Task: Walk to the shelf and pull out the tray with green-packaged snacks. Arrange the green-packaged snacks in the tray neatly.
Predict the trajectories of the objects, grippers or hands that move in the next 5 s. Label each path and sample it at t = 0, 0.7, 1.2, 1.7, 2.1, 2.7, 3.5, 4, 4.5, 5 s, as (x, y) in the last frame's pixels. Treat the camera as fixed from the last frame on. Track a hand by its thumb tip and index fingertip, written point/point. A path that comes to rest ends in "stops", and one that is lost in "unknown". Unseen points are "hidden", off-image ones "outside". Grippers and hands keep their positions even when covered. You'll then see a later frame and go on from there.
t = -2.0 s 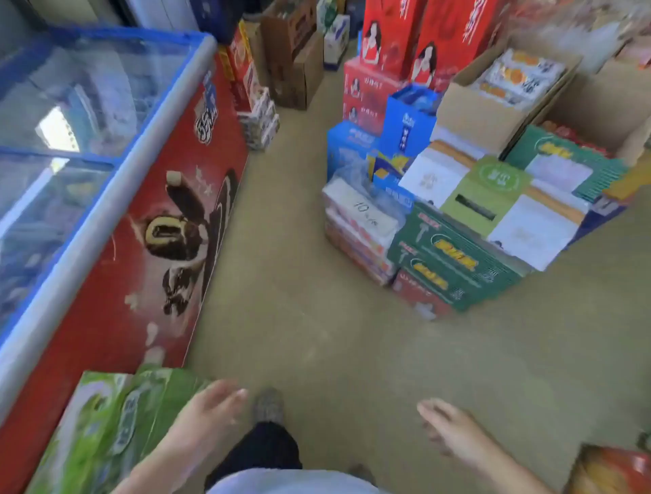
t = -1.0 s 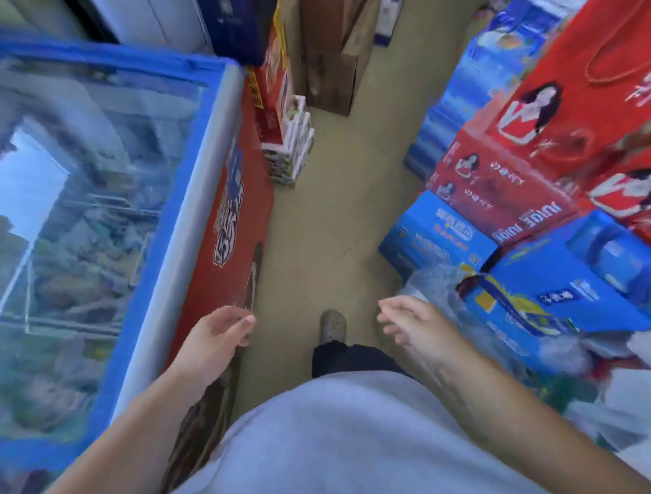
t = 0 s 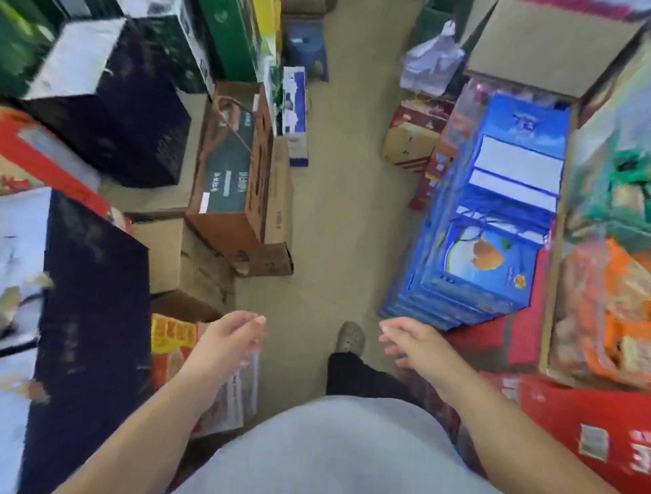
clear plastic tray of green snacks: (615, 183) (615, 183) (615, 183) outside outside outside outside stops
left hand: (260, 319)/(266, 325) (380, 79)/(377, 86) (519, 63)/(514, 66) (608, 123)/(644, 122) (581, 144)/(590, 149) (574, 157)/(589, 159) (577, 135)/(610, 149) (590, 131)/(639, 134) (578, 138)/(605, 148) (580, 138)/(607, 152)
right hand: (384, 329)/(378, 334) (453, 138)/(447, 146) (549, 127)/(544, 131) (575, 171)/(600, 197) (588, 179)/(598, 204) (585, 171)/(600, 195) (618, 153)/(614, 161) (625, 140)/(610, 147) (614, 167)/(601, 176) (605, 162)/(595, 165)

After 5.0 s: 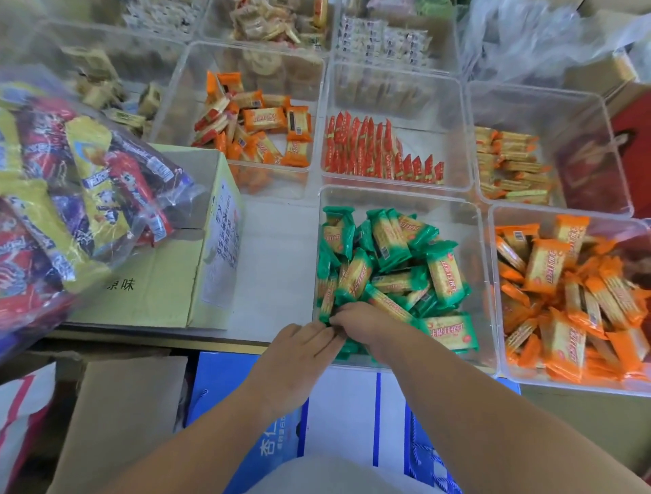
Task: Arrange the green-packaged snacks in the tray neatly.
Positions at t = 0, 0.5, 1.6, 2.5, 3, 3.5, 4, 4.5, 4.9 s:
green-wrapped cracker packet: (355, 276) (355, 276) (355, 276) (357, 295) (334, 308) hidden hidden hidden hidden
green-wrapped cracker packet: hidden hidden hidden hidden hidden hidden (384, 253) (449, 253) (449, 253)
left hand: (308, 368)/(336, 336) (315, 369)/(345, 341) (340, 376)/(347, 348) (337, 358)/(334, 350) (351, 365)/(350, 335) (360, 385)/(355, 337) (364, 374)/(357, 324) (356, 373)/(361, 326) (338, 374)/(353, 333)
right hand: (334, 324)/(329, 328) (336, 323)/(326, 317) (370, 339)/(367, 311) (346, 332)/(336, 314) (339, 312)/(318, 303) (339, 305)/(326, 299) (386, 270)/(376, 240) (358, 295)/(343, 277) (338, 301)/(341, 299)

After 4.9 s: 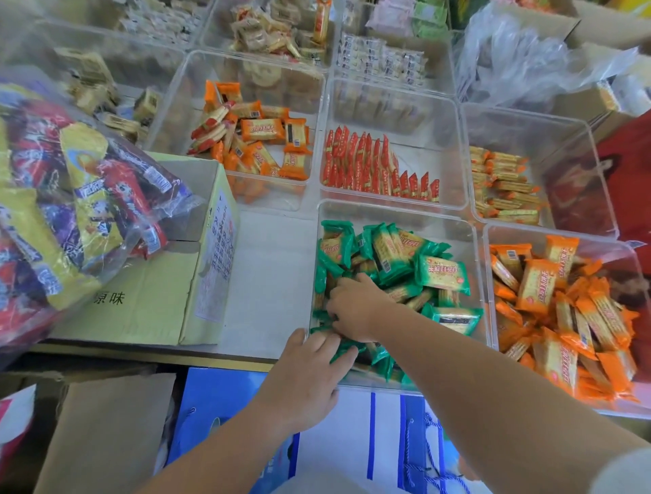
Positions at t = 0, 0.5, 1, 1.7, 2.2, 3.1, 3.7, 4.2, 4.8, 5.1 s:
green-wrapped cracker packet: hidden hidden hidden (332, 278) (332, 278) (332, 278) (332, 278) (329, 276) (343, 306) (339, 312)
left hand: (333, 393)/(349, 351) (333, 394)/(347, 352) (326, 373)/(344, 331) (326, 407)/(326, 348) (338, 381)/(332, 330) (336, 382)/(334, 330) (360, 377)/(333, 305) (356, 366)/(327, 329) (344, 361)/(333, 309) (344, 360)/(326, 315)
right hand: (334, 317)/(336, 314) (340, 323)/(336, 314) (335, 321)/(332, 315) (343, 339)/(323, 324) (324, 298)/(341, 289) (346, 323)/(324, 308) (350, 289)/(340, 286) (326, 281)/(330, 266) (359, 293)/(345, 286) (353, 321)/(339, 301)

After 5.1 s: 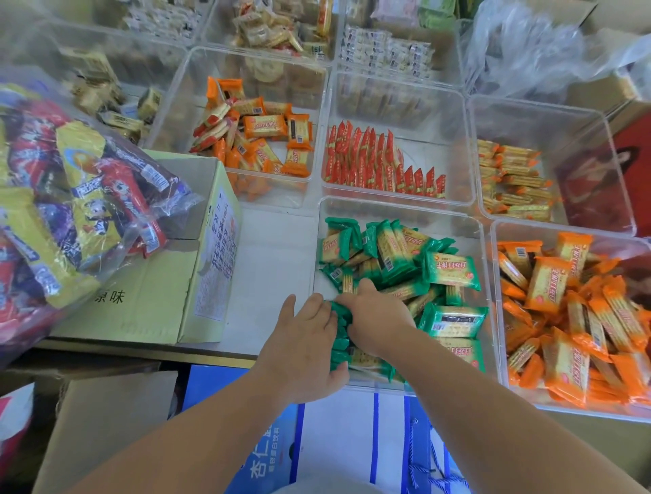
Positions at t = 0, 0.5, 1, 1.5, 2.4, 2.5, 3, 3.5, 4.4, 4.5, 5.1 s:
green-wrapped cracker packet: (335, 247) (335, 247) (335, 247) (335, 247) (335, 252) (335, 257) (342, 274) (346, 270) hidden hidden hidden
left hand: (345, 360)/(327, 313) (345, 362)/(325, 325) (344, 363)/(325, 323) (351, 358)/(332, 298) (347, 337)/(334, 296) (347, 337)/(333, 297) (348, 339)/(333, 304) (347, 305)/(334, 255) (356, 300)/(348, 262) stops
right hand: (355, 320)/(341, 299) (355, 308)/(346, 286) (347, 290)/(330, 275) (343, 269)/(343, 278) (327, 259)/(352, 245) (332, 268)/(353, 248) (345, 286)/(337, 254) (345, 291)/(333, 246) (390, 254)/(381, 257) (403, 252)/(395, 253) (352, 254)/(348, 259)

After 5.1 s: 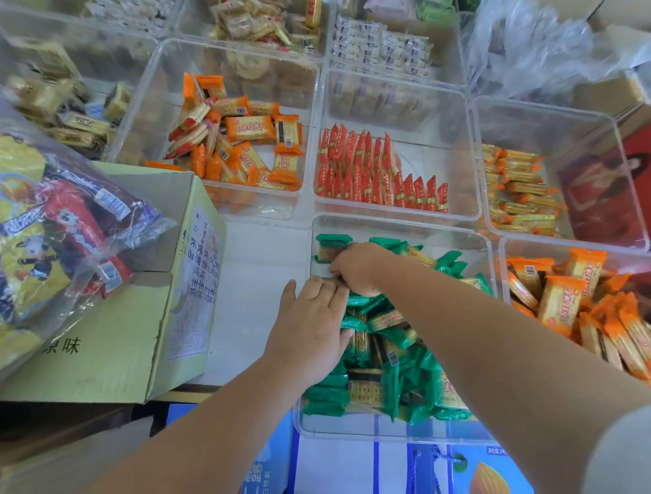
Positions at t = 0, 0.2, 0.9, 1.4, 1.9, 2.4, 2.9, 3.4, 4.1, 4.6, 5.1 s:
green-wrapped cracker packet: hidden hidden (354, 285) (342, 271) (334, 274) (331, 271) (331, 271) (331, 271) (331, 271) (331, 271) hidden
green-wrapped cracker packet: hidden hidden hidden hidden hidden (362, 273) (335, 261) (336, 257) (336, 257) (336, 257) hidden
green-wrapped cracker packet: hidden hidden hidden hidden (393, 246) (393, 246) (385, 252) (376, 259) (377, 269) (344, 238) (369, 241)
left hand: (356, 325)/(344, 282) (354, 327)/(344, 283) (346, 333)/(339, 287) (347, 326)/(342, 274) (345, 330)/(340, 305) (353, 329)/(337, 285) (352, 327)/(336, 286) (349, 328)/(334, 288) (350, 329)/(336, 287) (351, 329)/(335, 289) (364, 309)/(353, 262)
right hand: (348, 274)/(343, 279) (351, 278)/(346, 280) (364, 286)/(368, 277) (350, 273)/(344, 265) (349, 274)/(330, 263) (354, 273)/(357, 260) (345, 261)/(338, 255) (366, 259)/(367, 247) (392, 288)/(390, 266) (363, 238)/(348, 220) (386, 247)/(378, 226)

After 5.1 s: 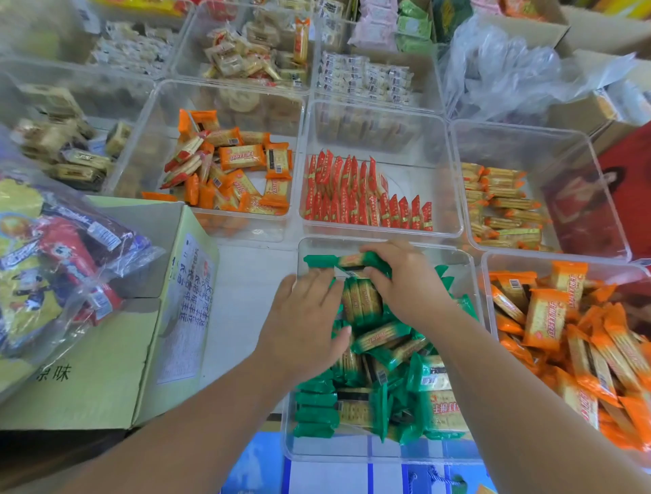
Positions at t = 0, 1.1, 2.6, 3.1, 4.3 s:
green-wrapped cracker packet: (353, 261) (332, 262) (320, 261) stops
left hand: (349, 327)/(339, 282) (307, 289)/(308, 273) (300, 354)/(283, 317) (292, 395)/(293, 343) (395, 434)/(371, 378)
right hand: (369, 267)/(361, 246) (330, 256)/(332, 262) (323, 310)/(333, 296) (366, 393)/(374, 367) (430, 434)/(434, 358)

